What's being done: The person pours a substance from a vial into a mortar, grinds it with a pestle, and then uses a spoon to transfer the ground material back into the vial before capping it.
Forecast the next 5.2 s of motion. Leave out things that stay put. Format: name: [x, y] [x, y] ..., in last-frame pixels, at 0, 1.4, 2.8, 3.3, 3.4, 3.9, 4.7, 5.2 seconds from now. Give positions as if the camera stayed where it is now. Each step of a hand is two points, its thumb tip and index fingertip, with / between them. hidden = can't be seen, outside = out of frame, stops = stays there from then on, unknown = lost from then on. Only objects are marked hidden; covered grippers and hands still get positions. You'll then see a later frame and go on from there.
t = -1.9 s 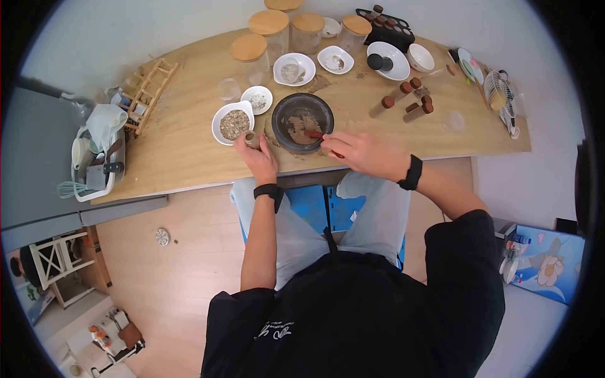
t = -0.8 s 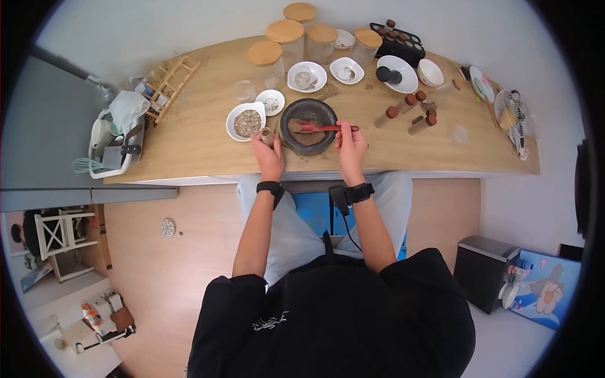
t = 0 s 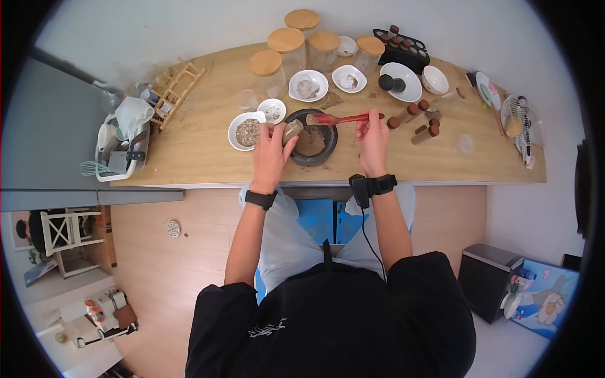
red spoon: hidden [341, 113] [314, 143] [322, 141] [323, 132] [317, 130] [325, 141] [324, 149]
glass spice vial: [291, 130] [298, 128] [265, 153] stops
left hand: [296, 138]/[286, 127] [305, 136]/[293, 124] [274, 152]/[262, 147] [269, 149]/[259, 146] stops

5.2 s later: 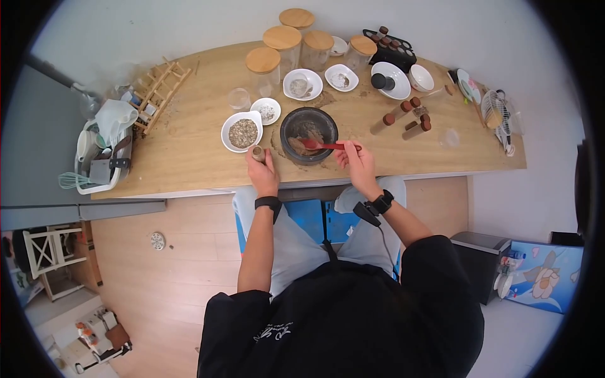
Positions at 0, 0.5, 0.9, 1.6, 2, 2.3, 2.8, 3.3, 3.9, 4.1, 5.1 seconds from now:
red spoon: [327, 146] [325, 138] [324, 134] [342, 116] [351, 103] [348, 126] [336, 124] [339, 128] [321, 132] [325, 148] [327, 155]
glass spice vial: [258, 154] [257, 152] [262, 143] [298, 129] [302, 124] [303, 126] [288, 130] [263, 136] [261, 155] stops
left hand: [266, 150]/[254, 147] [267, 147]/[255, 144] [273, 147]/[261, 137] [301, 140]/[289, 125] [307, 134]/[293, 122] [309, 133]/[295, 121] [297, 136]/[284, 128] [272, 141]/[261, 132] [270, 151]/[259, 146] stops
right hand: [343, 144]/[334, 145] [346, 127]/[339, 128] [346, 125]/[336, 127] [366, 106]/[355, 110] [369, 99]/[358, 100] [361, 140]/[355, 132] [348, 138]/[343, 127] [349, 141]/[345, 131] [334, 145]/[328, 136] [334, 159]/[327, 152] [336, 173]/[331, 159]

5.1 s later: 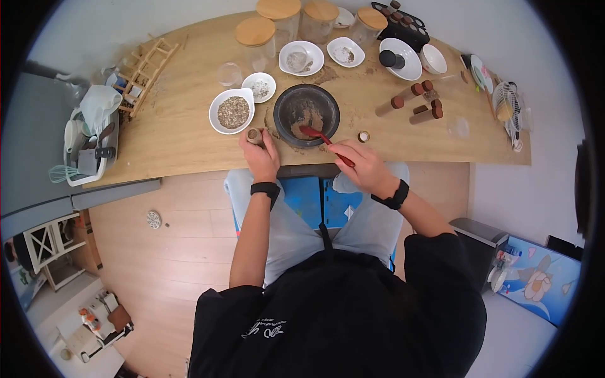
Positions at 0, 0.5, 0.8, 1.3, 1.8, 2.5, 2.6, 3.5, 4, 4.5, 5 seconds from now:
red spoon: [326, 141] [326, 125] [325, 119] [342, 102] [359, 77] [363, 89] [366, 84] [328, 126] [331, 112] [327, 137] [325, 120]
glass spice vial: [254, 137] [255, 135] [263, 126] [281, 115] [302, 105] [303, 101] [300, 102] [253, 134] [257, 134] [259, 133] [260, 129]
left hand: [265, 131]/[250, 127] [265, 131]/[252, 125] [271, 129]/[259, 117] [284, 127]/[274, 109] [309, 116]/[294, 102] [309, 110]/[297, 98] [305, 112]/[291, 96] [261, 131]/[245, 122] [263, 132]/[247, 124] [266, 133]/[250, 123] [266, 130]/[253, 118]
right hand: [336, 162]/[331, 147] [350, 120]/[334, 121] [351, 111]/[335, 113] [374, 94]/[354, 98] [386, 62]/[366, 68] [386, 99]/[371, 89] [390, 93]/[374, 84] [340, 134]/[330, 125] [347, 125]/[338, 115] [331, 155]/[327, 142] [352, 111]/[334, 114]

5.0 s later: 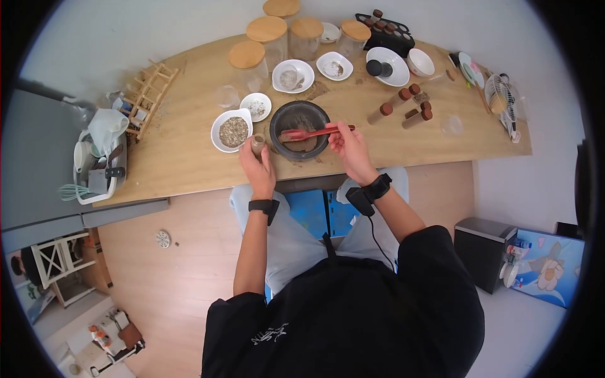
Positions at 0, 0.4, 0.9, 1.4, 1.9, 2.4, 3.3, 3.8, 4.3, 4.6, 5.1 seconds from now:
red spoon: [318, 132] [326, 119] [343, 100] [343, 109] [318, 135] [319, 130] [315, 128] [319, 142] [316, 130] [317, 128] [327, 115]
glass spice vial: [258, 146] [273, 133] [292, 121] [289, 120] [251, 147] [258, 148] [259, 146] [259, 147] [255, 147] [262, 142] [280, 132]
left hand: [264, 146]/[252, 136] [278, 142]/[266, 127] [296, 136]/[284, 118] [298, 130]/[284, 115] [258, 149]/[246, 138] [264, 149]/[249, 138] [263, 149]/[249, 138] [266, 149]/[249, 138] [263, 147]/[248, 137] [271, 148]/[258, 135] [282, 143]/[273, 127]
right hand: [342, 121]/[326, 126] [357, 108]/[338, 113] [373, 91]/[352, 92] [360, 133]/[346, 116] [333, 137]/[322, 132] [330, 136]/[321, 132] [330, 142]/[319, 132] [332, 149]/[324, 144] [337, 117]/[324, 120] [341, 117]/[326, 120] [360, 104]/[341, 108]

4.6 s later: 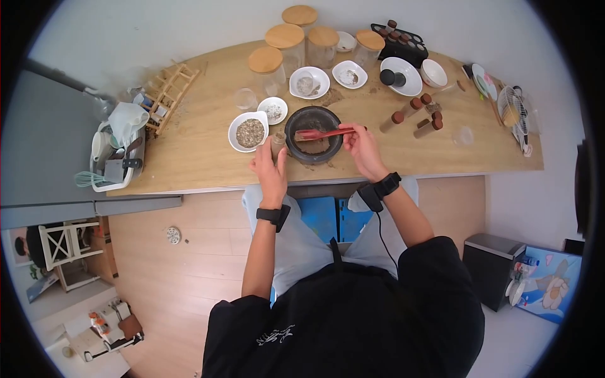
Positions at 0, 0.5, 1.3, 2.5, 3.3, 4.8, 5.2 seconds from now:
red spoon: [330, 133] [341, 121] [351, 111] [328, 128] [329, 120] [327, 134] [339, 133]
glass spice vial: [277, 144] [294, 134] [302, 125] [273, 151] [282, 143] [269, 154] [274, 153]
left hand: [285, 150]/[273, 136] [296, 145]/[288, 129] [309, 133]/[296, 118] [277, 152]/[263, 142] [287, 150]/[277, 135] [275, 152]/[259, 145] [280, 149]/[264, 143]
right hand: [353, 123]/[338, 126] [371, 111]/[353, 114] [372, 129]/[359, 115] [341, 115]/[332, 124] [347, 99]/[335, 114] [338, 145]/[331, 133] [348, 140]/[340, 132]

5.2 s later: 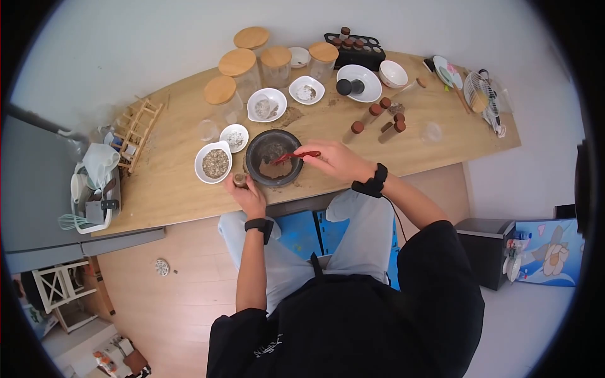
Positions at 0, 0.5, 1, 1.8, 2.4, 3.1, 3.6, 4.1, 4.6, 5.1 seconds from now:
red spoon: [296, 155] [402, 49] [410, 71] [400, 79] stops
glass spice vial: [240, 180] [238, 181] [235, 184] [233, 184] [237, 182] [277, 178] [306, 202] [313, 190] [317, 191] [323, 193]
small brown vial cap: [334, 166] [334, 166] [334, 166] [334, 166] [335, 159] [273, 157] [302, 175] [316, 171] [323, 174] [326, 179]
left hand: [246, 176]/[229, 172] [245, 176]/[230, 171] [240, 179]/[225, 176] [241, 177]/[223, 177] [243, 176]/[228, 173] [288, 178]/[274, 165] [291, 185]/[317, 194] [322, 188]/[324, 186] [324, 190]/[314, 183] [332, 193]/[325, 187]
right hand: [306, 161]/[298, 154] [429, 48]/[417, 47] [418, 65]/[416, 69] [445, 51]/[447, 50] [340, 171]/[330, 165] [278, 163]/[277, 156] [309, 175]/[301, 172] [316, 171]/[316, 171] [318, 170]/[317, 170] [334, 181]/[335, 178]

